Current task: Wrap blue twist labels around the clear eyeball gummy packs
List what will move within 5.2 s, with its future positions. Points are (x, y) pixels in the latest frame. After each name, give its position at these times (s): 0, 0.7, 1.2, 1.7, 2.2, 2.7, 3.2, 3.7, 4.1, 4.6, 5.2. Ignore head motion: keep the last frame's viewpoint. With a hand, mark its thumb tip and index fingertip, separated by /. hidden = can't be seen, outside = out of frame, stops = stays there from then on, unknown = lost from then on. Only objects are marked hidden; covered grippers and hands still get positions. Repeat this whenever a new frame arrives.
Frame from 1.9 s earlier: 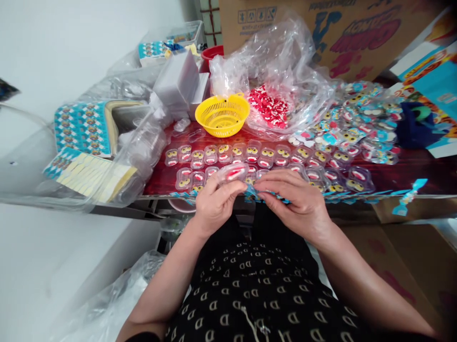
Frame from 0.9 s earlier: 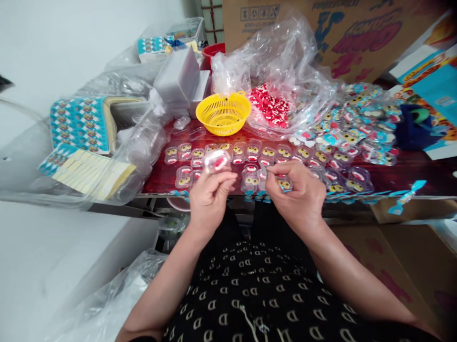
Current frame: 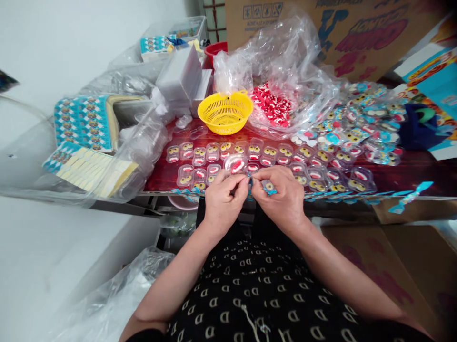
clear eyeball gummy pack: (235, 168) (236, 166) (237, 167) (236, 169) (220, 167) (190, 159) (216, 148) (212, 158) (213, 161) (240, 182) (256, 180)
blue twist label: (251, 181) (251, 180) (252, 178) (252, 178) (251, 186) (222, 173) (246, 163) (239, 170) (241, 177) (252, 167) (259, 153)
blue twist label: hidden hidden hidden hidden (266, 170) (276, 164) (191, 193) (192, 206) (191, 214) (212, 222) (217, 220)
left hand: (245, 180)/(250, 182) (246, 179)/(251, 181) (246, 179)/(252, 182) (246, 180)/(251, 183) (234, 172)/(236, 178) (205, 165)/(205, 168) (232, 150)/(229, 160) (228, 160)/(228, 167) (227, 168)/(231, 171) (248, 185)/(238, 160) (258, 191)/(244, 156)
right hand: (259, 179)/(254, 185) (254, 178)/(246, 178) (258, 172)/(254, 184) (260, 169)/(257, 179) (275, 159)/(273, 162) (302, 143)/(295, 152) (206, 220)/(189, 225) (251, 189)/(237, 182) (247, 176)/(246, 177) (264, 167)/(261, 168) (270, 150)/(267, 154)

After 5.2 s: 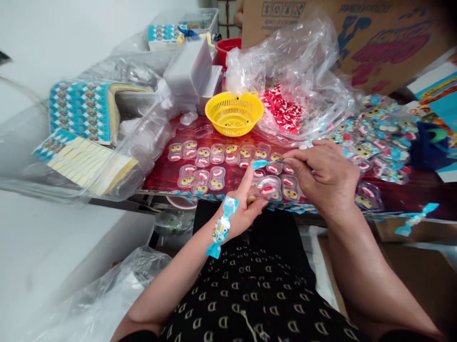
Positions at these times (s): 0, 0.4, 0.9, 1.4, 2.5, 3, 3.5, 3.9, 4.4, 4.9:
clear eyeball gummy pack: (266, 189) (266, 190) (242, 181) (251, 183) (248, 181) (249, 182) (248, 183) (247, 184) (248, 184) (250, 171)
blue twist label: (271, 161) (277, 156) (272, 146) (267, 136) (268, 134) (249, 180) (245, 183) (244, 182) (243, 181) (247, 174)
blue twist label: (221, 229) (218, 225) (197, 217) (212, 219) (201, 220) (207, 221) (208, 222) (209, 223) (211, 223) (211, 219)
left hand: (267, 202)/(254, 163) (269, 201)/(261, 162) (252, 193)/(234, 155) (261, 191)/(242, 153) (251, 182)/(249, 181) (248, 181)/(248, 185) (248, 187)/(252, 185) (247, 187)/(251, 186) (248, 181)/(248, 188) (245, 168)/(247, 176)
right hand: (284, 160)/(281, 164) (287, 151)/(285, 154) unknown

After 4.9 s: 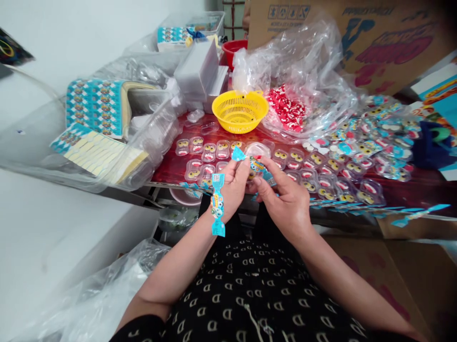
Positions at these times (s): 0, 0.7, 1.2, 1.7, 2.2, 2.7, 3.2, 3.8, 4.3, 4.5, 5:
clear eyeball gummy pack: (256, 161) (253, 159) (262, 173) (259, 168) (271, 175) (269, 179) (275, 201) (267, 202) (302, 170) (344, 136) hidden
blue twist label: (253, 164) (251, 158) (260, 171) (257, 168) (262, 174) (258, 178) (269, 197) (259, 206) (300, 169) (342, 137) hidden
blue twist label: (218, 205) (208, 198) (200, 200) (209, 209) (218, 215) (203, 206) (200, 206) (207, 204) (225, 194) (212, 191) (205, 193)
left hand: (251, 158)/(253, 167) (247, 150)/(250, 167) (260, 168)/(260, 186) (256, 164)/(255, 178) (263, 177)/(269, 172) (259, 171)/(261, 184) (273, 200)/(281, 185) (276, 197)/(279, 183) (273, 167)/(267, 162) (260, 159)/(253, 156) (247, 161)/(245, 157)
right hand: (255, 181)/(254, 161) (266, 171)/(269, 179) (264, 179)/(260, 185) (263, 175)/(258, 179) (267, 177)/(267, 169) (268, 188)/(270, 172) (284, 207)/(275, 206) (269, 205)/(259, 206) (303, 174)/(301, 162) (347, 128)/(341, 124) (297, 162)/(290, 162)

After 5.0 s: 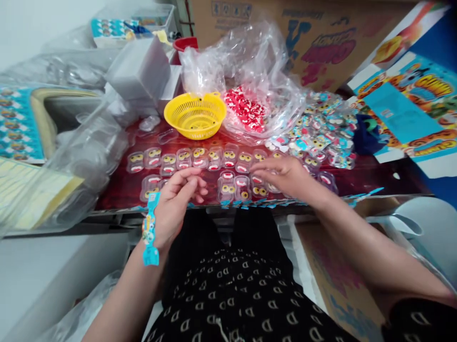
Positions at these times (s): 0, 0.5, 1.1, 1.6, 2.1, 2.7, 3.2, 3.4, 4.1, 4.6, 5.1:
blue twist label: (149, 229) (146, 244) (190, 217) (203, 201) (207, 199) (185, 199) (177, 212) (182, 214) (199, 232) (223, 185) (208, 184)
clear eyeball gummy pack: (226, 185) (226, 185) (226, 185) (226, 185) (229, 188) (225, 175) (220, 181) (222, 184) (219, 184) (217, 185) (212, 185)
left hand: (199, 180)/(200, 174) (196, 192)/(197, 185) (215, 192)/(220, 191) (217, 190)/(219, 188) (221, 191)/(219, 184) (214, 170)/(211, 163) (226, 177)/(227, 179) (228, 180)/(230, 183) unknown
right hand: (256, 170)/(250, 170) (227, 206)/(228, 203) (229, 177)/(233, 176) (225, 179)/(229, 176) (225, 179)/(226, 176) (225, 169)/(223, 159) (221, 174)/(221, 166) (223, 176)/(225, 169) (198, 217)/(201, 221) (234, 189)/(234, 192) (217, 182)/(222, 190)

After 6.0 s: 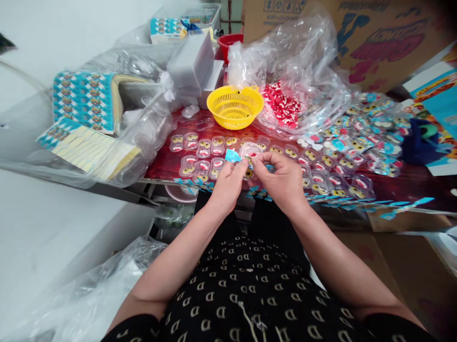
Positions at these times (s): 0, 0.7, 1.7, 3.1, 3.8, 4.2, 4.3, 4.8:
blue twist label: (245, 161) (247, 156) (258, 167) (256, 194) (319, 128) hidden hidden hidden
clear eyeball gummy pack: (249, 159) (249, 153) (265, 165) (266, 191) (320, 128) hidden hidden hidden
left hand: (249, 160)/(249, 167) (243, 150)/(252, 161) (265, 158)/(273, 166) (267, 185)/(267, 173) (248, 157)/(246, 153) (240, 157)/(240, 153) (247, 164)/(249, 162) (267, 178)/(259, 175)
right hand: (254, 160)/(253, 166) (262, 160)/(266, 166) (257, 166)/(254, 161) (269, 192)/(260, 187) (323, 123)/(322, 132) (306, 131)/(304, 128) (276, 163)/(273, 161) (272, 172)/(271, 170)

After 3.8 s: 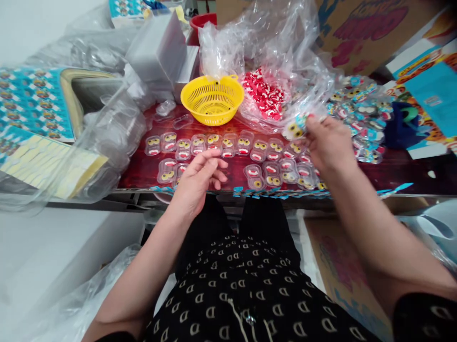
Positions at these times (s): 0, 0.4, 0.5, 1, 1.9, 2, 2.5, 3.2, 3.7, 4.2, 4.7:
clear eyeball gummy pack: (254, 178) (254, 178) (254, 178) (254, 178) (256, 179) (254, 178) (254, 175) (250, 173) (251, 169) (252, 166) (227, 183)
left hand: (225, 161)/(224, 155) (217, 161)/(219, 156) (227, 167)/(230, 164) (252, 177)/(244, 174) (251, 176)/(242, 167) (250, 176)/(242, 165) (246, 171)/(241, 165) (250, 174)/(240, 164) (250, 175)/(240, 165) (255, 161)/(257, 159) (228, 171)/(231, 176)
right hand: (305, 116)/(304, 125) (289, 125)/(287, 121) (260, 162)/(257, 159) (257, 169)/(257, 168) (255, 171)/(255, 166) (255, 172)/(252, 167) (257, 180)/(249, 171) (252, 164)/(259, 159) (251, 161)/(254, 161) (255, 155)/(252, 141) (239, 171)/(233, 160)

